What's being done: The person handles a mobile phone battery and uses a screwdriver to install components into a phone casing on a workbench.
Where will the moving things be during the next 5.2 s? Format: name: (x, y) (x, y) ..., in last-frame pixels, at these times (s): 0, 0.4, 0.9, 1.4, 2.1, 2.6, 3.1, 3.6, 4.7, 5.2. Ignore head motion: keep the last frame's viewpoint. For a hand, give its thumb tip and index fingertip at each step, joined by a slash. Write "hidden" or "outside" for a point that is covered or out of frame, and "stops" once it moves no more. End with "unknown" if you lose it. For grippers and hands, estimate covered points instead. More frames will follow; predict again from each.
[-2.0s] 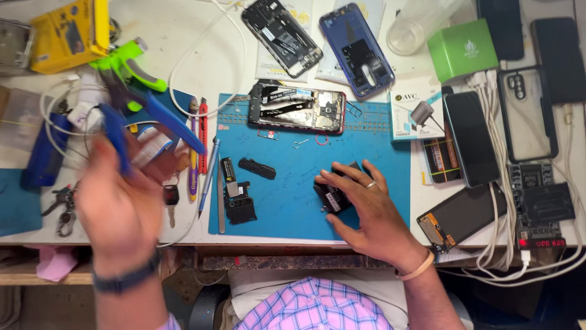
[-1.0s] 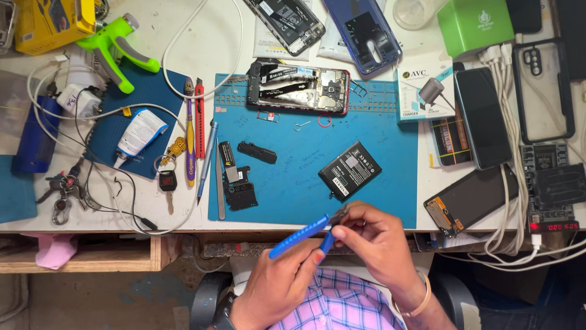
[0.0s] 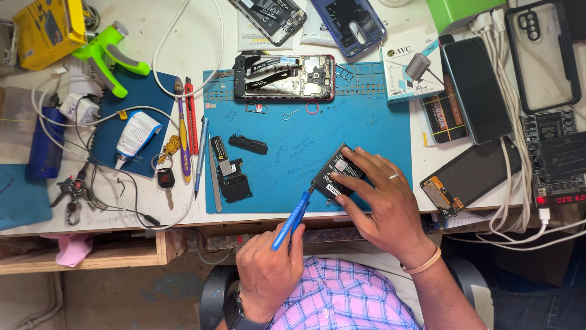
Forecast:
blue-handled cutting pliers: (298, 213) (300, 212) (302, 216) (295, 227) (134, 159) (157, 165) stops
black phone battery: (340, 175) (338, 181) (339, 180) (338, 182) (328, 183) (331, 179) (326, 172) (334, 179) (337, 165) (337, 171)
slim light-blue screwdriver: (201, 156) (201, 156) (201, 156) (201, 156) (201, 156) (189, 150) (174, 189) (262, 182) (312, 194) (308, 190)
left hand: (301, 229)/(292, 227) (303, 229)/(295, 228) (300, 232)/(294, 233) (283, 243)/(278, 237) (115, 173)/(110, 171) (185, 183)/(177, 187) (169, 189)/(162, 181) (280, 174)/(276, 191) (335, 185)/(319, 202) (334, 178)/(313, 196)
right hand: (340, 198)/(335, 176) (340, 202)/(339, 184) (340, 202)/(338, 184) (342, 203)/(340, 187) (332, 204)/(330, 186) (322, 214)/(323, 175) (324, 194)/(318, 167) (326, 179)/(319, 156) (332, 182)/(322, 152) (331, 180)/(323, 151)

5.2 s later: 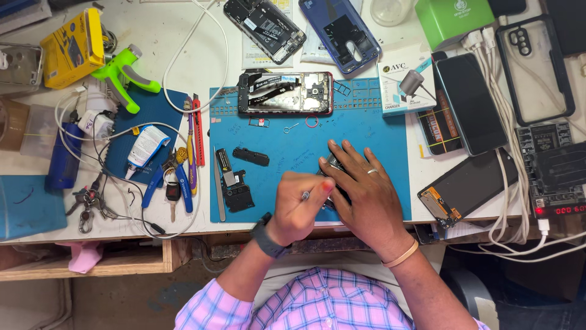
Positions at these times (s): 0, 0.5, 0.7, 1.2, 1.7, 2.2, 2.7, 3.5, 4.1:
slim light-blue screwdriver: (306, 195) (302, 193) (298, 191) (291, 192) (286, 192) (268, 162) (286, 182) (286, 186) (295, 188)
left hand: (328, 184)/(311, 202) (328, 181)/(314, 198) (320, 177)/(309, 196) (317, 177)/(307, 199) (314, 178)/(301, 200) (276, 160)/(289, 178) (271, 163)/(272, 190) (305, 167)/(301, 195) (322, 168)/(308, 194)
right hand: (329, 187)/(321, 160) (327, 186)/(321, 161) (325, 187)/(321, 161) (325, 186)/(322, 162) (326, 186)/(321, 161) (327, 187)/(323, 161) (319, 205)/(326, 158) (329, 187)/(324, 158) (329, 189)/(324, 160)

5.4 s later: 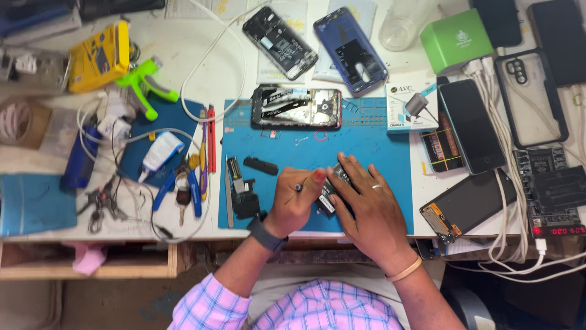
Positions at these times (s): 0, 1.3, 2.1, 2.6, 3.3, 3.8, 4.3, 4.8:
black phone battery: (334, 191) (334, 191) (341, 201) (348, 209) (341, 203) (335, 195) (337, 197) (343, 196)
slim light-blue screwdriver: (299, 188) (284, 193) (265, 189) (301, 189) (282, 166) (276, 189) (287, 183) (315, 183)
left hand: (322, 168)/(311, 193) (313, 173)/(303, 201) (295, 187)/(297, 187) (327, 202)/(326, 198) (288, 175)/(296, 159) (277, 182)/(284, 205) (306, 159)/(299, 192) (337, 161)/(324, 186)
right hand: (331, 198)/(329, 169) (331, 200)/(327, 171) (330, 217)/(328, 174) (335, 209)/(334, 186) (328, 198)/(323, 187) (327, 208)/(327, 185) (325, 211)/(327, 186) (331, 215)/(330, 191)

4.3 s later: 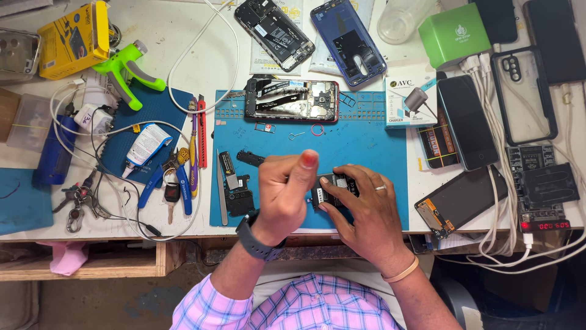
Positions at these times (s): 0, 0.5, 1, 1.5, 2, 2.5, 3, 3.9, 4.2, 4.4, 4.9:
slim light-blue screwdriver: (287, 180) (315, 179) (308, 172) (311, 170) (314, 173) (312, 176) (307, 177) (302, 165) (297, 165) (302, 166) (307, 174)
left hand: (309, 155)/(298, 189) (340, 157)/(324, 182) (336, 151)/(320, 177) (338, 155)/(321, 181) (342, 162)/(327, 183) (339, 164)/(329, 186) (335, 169)/(325, 188) (325, 145)/(312, 176) (321, 146)/(308, 178) (329, 150)/(311, 176) (329, 158)/(314, 183)

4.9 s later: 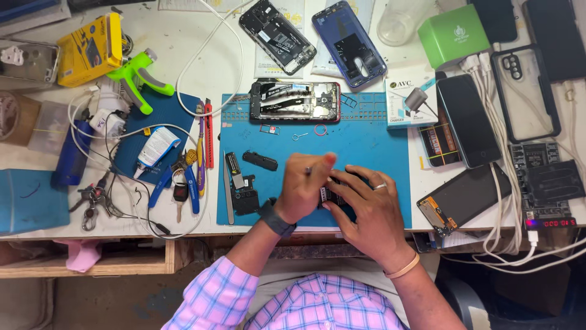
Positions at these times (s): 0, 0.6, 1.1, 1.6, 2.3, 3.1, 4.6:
slim light-blue screwdriver: (308, 171) (276, 143) (283, 182) (282, 188) (295, 162) (306, 170) (306, 177)
left hand: (329, 155)/(315, 180) (286, 142)/(294, 153) (283, 163)/(290, 155) (298, 170)/(292, 194) (311, 138)/(305, 175) (328, 149)/(322, 178) (330, 163)/(324, 187)

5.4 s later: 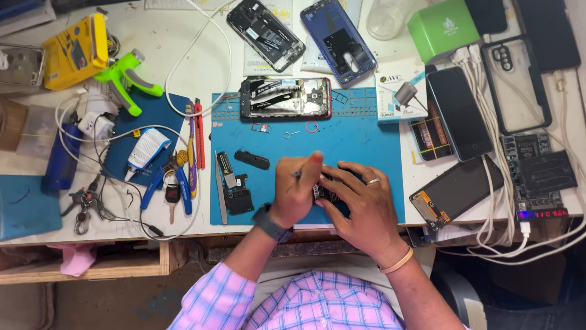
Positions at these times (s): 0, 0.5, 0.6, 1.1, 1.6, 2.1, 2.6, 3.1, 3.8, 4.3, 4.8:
black phone battery: (333, 189) (334, 190) (334, 190) (334, 191) (328, 190) (337, 199) (328, 210) (327, 213) (324, 210) (301, 206) (278, 219)
slim light-blue screwdriver: (298, 175) (302, 177) (301, 177) (302, 170) (200, 171) (198, 160) (210, 185) stops
left hand: (311, 157)/(305, 185) (323, 158)/(321, 182) (323, 159)/(318, 186) (318, 153)/(311, 184) (213, 166)/(207, 156) (193, 171)/(189, 154) (318, 203)/(318, 198) (312, 198)/(317, 195) (314, 200)/(314, 194) (287, 198)/(290, 194) (263, 214)/(268, 208)
right hand: (322, 202)/(322, 182) (322, 205)/(323, 184) (323, 204)/(322, 183) (322, 206)/(322, 185) (320, 211)/(320, 171) (336, 193)/(338, 183) (334, 187)/(336, 190) (361, 173)/(339, 187) (343, 191)/(336, 192) (320, 150)/(322, 118) (308, 129)/(298, 66)

